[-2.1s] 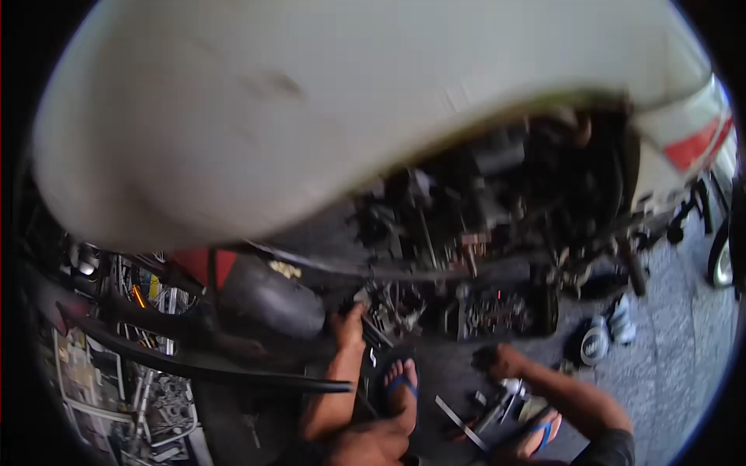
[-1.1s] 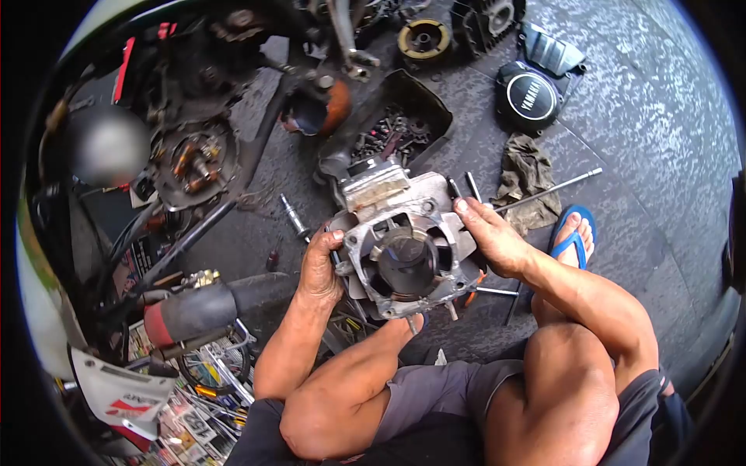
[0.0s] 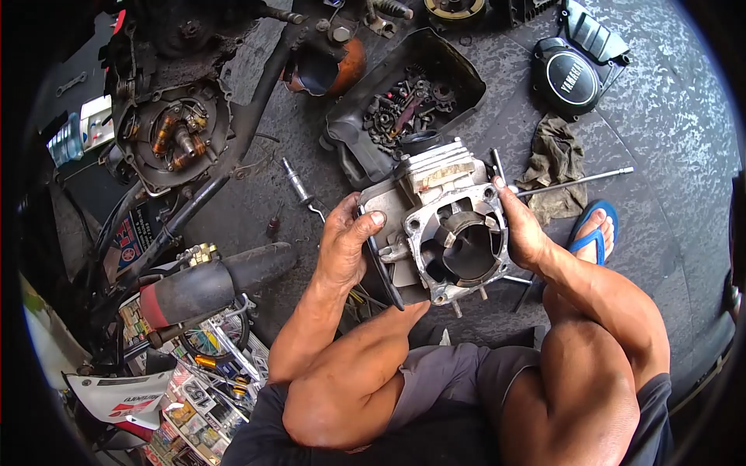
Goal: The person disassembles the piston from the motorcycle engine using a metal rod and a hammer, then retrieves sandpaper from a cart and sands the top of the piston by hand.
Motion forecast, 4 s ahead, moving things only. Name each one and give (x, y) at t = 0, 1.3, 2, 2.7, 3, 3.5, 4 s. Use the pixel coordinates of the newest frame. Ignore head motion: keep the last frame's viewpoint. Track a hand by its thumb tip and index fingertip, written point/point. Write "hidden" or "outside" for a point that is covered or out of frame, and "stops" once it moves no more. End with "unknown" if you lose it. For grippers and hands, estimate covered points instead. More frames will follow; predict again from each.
silver finned engine cylinder block: (443, 231) (449, 226) (450, 232) (452, 233) (449, 231) (458, 231) (451, 227)
left hand: (380, 214)/(382, 194) (397, 226)/(395, 190) (402, 228)/(398, 193) (401, 213)/(405, 186) (396, 213)/(404, 185) (406, 200)/(414, 189) (403, 196)/(416, 191)
right hand: (497, 178)/(464, 189) (511, 191)/(516, 173) (511, 190)/(514, 178) (511, 185)/(508, 194) (505, 192)/(513, 203) (516, 185)/(501, 204) (510, 187)/(502, 216)

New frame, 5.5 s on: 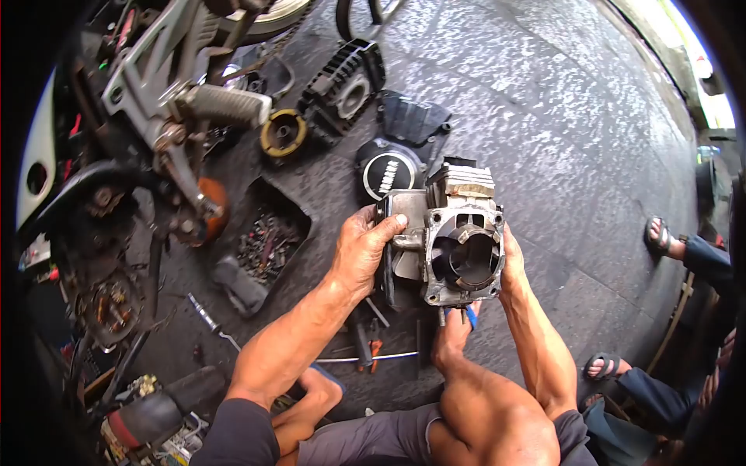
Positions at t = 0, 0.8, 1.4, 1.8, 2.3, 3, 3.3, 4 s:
silver finned engine cylinder block: (449, 241) (502, 146) (508, 153) (504, 153) stops
left hand: (403, 218)/(403, 206) (468, 131)/(462, 130) (473, 126)/(460, 116) (434, 137)/(424, 132) (348, 249)/(342, 237) (236, 403)/(238, 403) (198, 410)/(201, 405) (92, 322)/(108, 329)
right hand: (503, 215)/(475, 219) (540, 140)/(523, 150) (546, 155)/(527, 162) (544, 161)/(530, 169) (561, 164)/(563, 152) (295, 400)/(278, 372) outside/(220, 456) (260, 462)/(255, 436)

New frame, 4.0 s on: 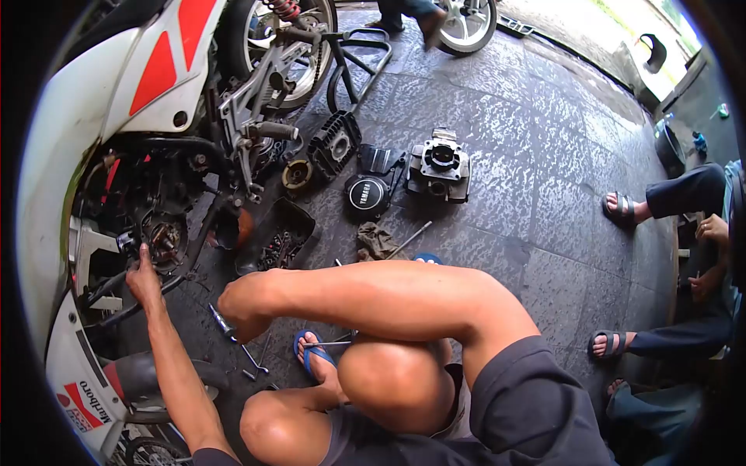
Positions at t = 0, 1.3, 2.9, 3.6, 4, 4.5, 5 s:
yellow and black screwdriver: hidden (287, 411) (287, 411) (268, 414) (223, 361) (183, 300) (143, 276)
silver piston: (126, 243) (126, 243) (126, 243) (126, 243) (126, 243) (129, 262) (121, 253)
left hand: (145, 245)/(152, 260) (142, 290)/(140, 288) unknown
right hand: (247, 339)/(251, 321) (278, 323)/(289, 301) unknown

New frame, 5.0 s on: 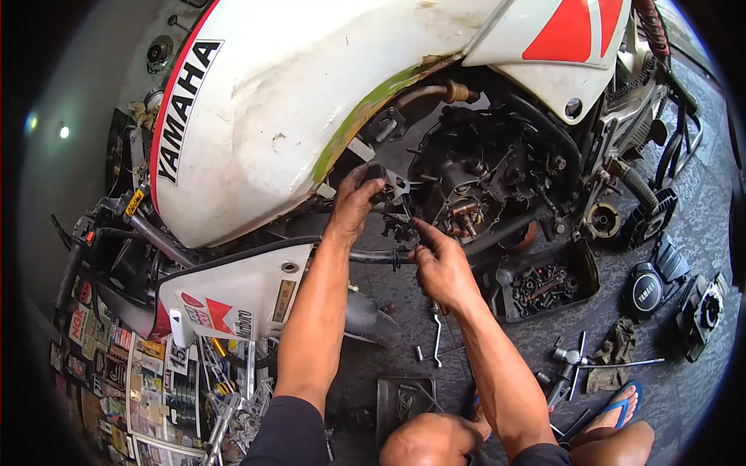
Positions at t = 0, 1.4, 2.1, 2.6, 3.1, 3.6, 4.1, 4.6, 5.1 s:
yellow and black screwdriver: (420, 245) (408, 207) hidden hidden (493, 173) (481, 160) (468, 134) (460, 133) (477, 148)
silver piston: (389, 186) (390, 171) (394, 170) (392, 170) (388, 164) (385, 166) (382, 168) (389, 173) (390, 173)
left hand: (383, 178)/(380, 162) (394, 184)/(385, 161) (399, 188)/(380, 161) (397, 189)/(382, 161) (396, 191)/(385, 167) (395, 190)/(384, 168) (392, 195)/(385, 170) stops
right hand: (424, 250)/(419, 222) (421, 216)/(415, 195) (427, 194)/(431, 195) (425, 192)/(429, 192) (422, 183)/(426, 178) (403, 183)/(421, 174) (399, 183)/(412, 158) (398, 187)/(411, 166) (400, 185)/(417, 173)

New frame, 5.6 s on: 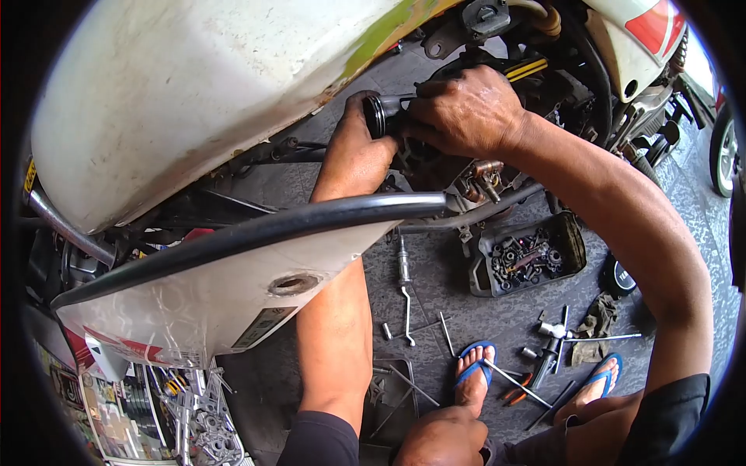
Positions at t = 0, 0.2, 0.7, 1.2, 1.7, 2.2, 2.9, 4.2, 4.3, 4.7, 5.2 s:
yellow and black screwdriver: (516, 72) (522, 80) (560, 119) (577, 270) hidden hidden (452, 352) (543, 298) (525, 270) (596, 276) hidden
ball-peen hammer with black handle: (548, 351) (548, 351) (548, 351) (548, 351) (548, 351) (548, 351) (548, 351) (601, 357) (611, 354) (669, 364) hidden
silver piston: (388, 114) (389, 112) (394, 112) (394, 149) stops
left hand: (393, 135)/(381, 102) (387, 137)/(377, 100) (393, 132)/(380, 101) (379, 131)/(365, 138) (381, 142)/(374, 127) (427, 339)/(428, 338) (461, 350)/(456, 351) (546, 303)/(537, 298) (535, 276)/(526, 271) (613, 282)/(590, 280) unknown
right hand: (415, 131)/(425, 117) (414, 127)/(427, 112) (427, 154)/(459, 144) (525, 262)/(539, 264) (544, 266)/(544, 263) (574, 350)/(576, 347) (556, 367)/(564, 375) (605, 388)/(611, 384) (612, 385)/(616, 384) (661, 399)/(662, 395) unknown

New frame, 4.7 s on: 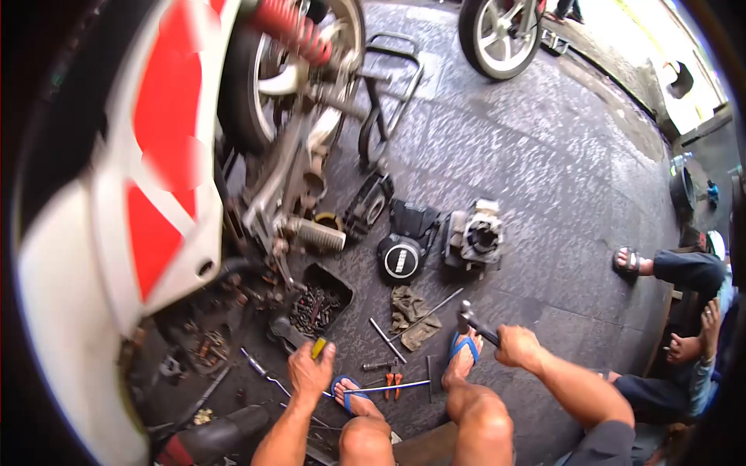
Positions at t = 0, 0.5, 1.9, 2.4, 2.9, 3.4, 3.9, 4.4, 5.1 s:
yellow and black screwdriver: (317, 349) hidden hidden hidden hidden (81, 252) (149, 328) (146, 331) (156, 337)
ball-peen hammer with black handle: (481, 329) hidden outside outside (87, 64) (86, 296) (134, 326) (139, 321) (156, 311)
right hand: (501, 352)/(505, 343) (662, 368)/(662, 366) outside outside (94, 46)/(93, 52) (84, 287)/(89, 287) (136, 322)/(143, 323) (141, 313)/(147, 316) (160, 303)/(162, 300)

